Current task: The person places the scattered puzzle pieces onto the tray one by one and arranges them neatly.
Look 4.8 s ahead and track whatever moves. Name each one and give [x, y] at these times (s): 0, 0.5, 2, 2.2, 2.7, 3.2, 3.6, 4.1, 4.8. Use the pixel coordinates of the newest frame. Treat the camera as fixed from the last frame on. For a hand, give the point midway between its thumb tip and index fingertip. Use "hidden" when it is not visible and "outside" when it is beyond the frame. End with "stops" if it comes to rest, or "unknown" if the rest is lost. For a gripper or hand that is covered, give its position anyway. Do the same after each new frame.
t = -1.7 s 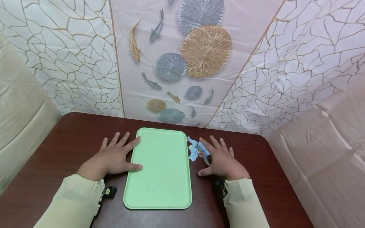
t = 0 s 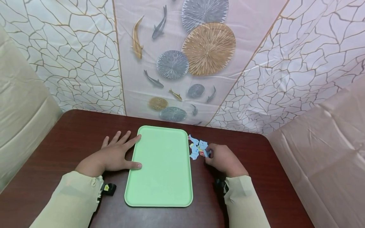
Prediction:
light blue puzzle piece with a cream curved tail: [207, 154] [209, 153] [161, 137] [155, 138] [147, 137] stops
right hand: [210, 155] [213, 154] [166, 140] [161, 139] [151, 137] [149, 136] [151, 136] [159, 136] [177, 136]

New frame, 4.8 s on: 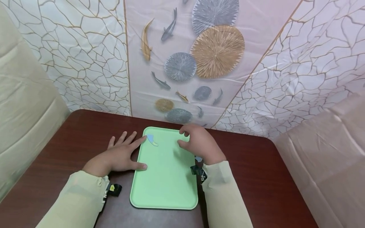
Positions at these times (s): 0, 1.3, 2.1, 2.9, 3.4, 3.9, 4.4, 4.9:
long light blue puzzle piece: [209, 147] [209, 147] [208, 147] [208, 147] [209, 146] [210, 143] [210, 139] [208, 134]
right hand: [183, 138] [217, 144] [213, 147] [212, 149] [212, 148] [214, 146] [215, 142] [212, 137]

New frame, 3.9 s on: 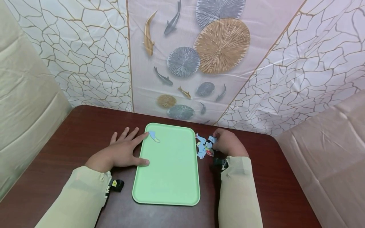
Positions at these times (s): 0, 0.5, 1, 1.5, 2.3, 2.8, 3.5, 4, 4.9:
long light blue puzzle piece: [213, 140] [213, 136] [210, 131] [204, 128] [187, 128] [178, 128] [172, 131] [169, 134] [167, 137]
right hand: [217, 143] [217, 139] [215, 134] [209, 130] [191, 129] [184, 130] [177, 133] [175, 135] [173, 138]

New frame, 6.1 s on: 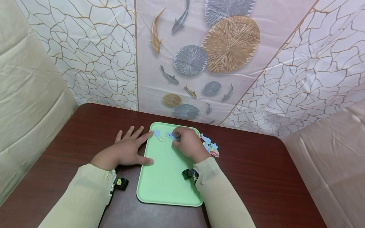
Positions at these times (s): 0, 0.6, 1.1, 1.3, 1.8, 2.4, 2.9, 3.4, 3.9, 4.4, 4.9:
right hand: [178, 138] [177, 138] [180, 134] [182, 133] [191, 130] [205, 131] [210, 137] [212, 143] [210, 146] stops

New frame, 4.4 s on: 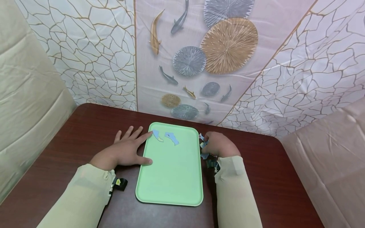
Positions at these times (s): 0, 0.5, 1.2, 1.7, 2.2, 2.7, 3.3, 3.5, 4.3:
small light blue puzzle piece: [204, 146] [204, 146] [204, 145] [204, 145] [205, 144] [203, 140] [199, 138] [198, 137] [192, 136]
right hand: [209, 146] [208, 147] [209, 147] [209, 147] [208, 145] [206, 142] [200, 139] [198, 138] [193, 136]

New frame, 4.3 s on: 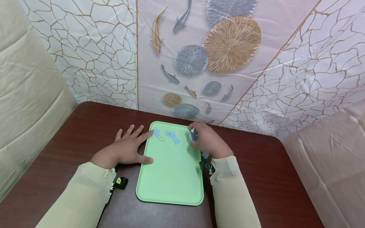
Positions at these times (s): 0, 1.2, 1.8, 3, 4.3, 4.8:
small light blue puzzle piece: [193, 136] [186, 137] stops
right hand: [194, 136] [187, 137] [186, 138] [186, 137] [198, 134] [204, 133]

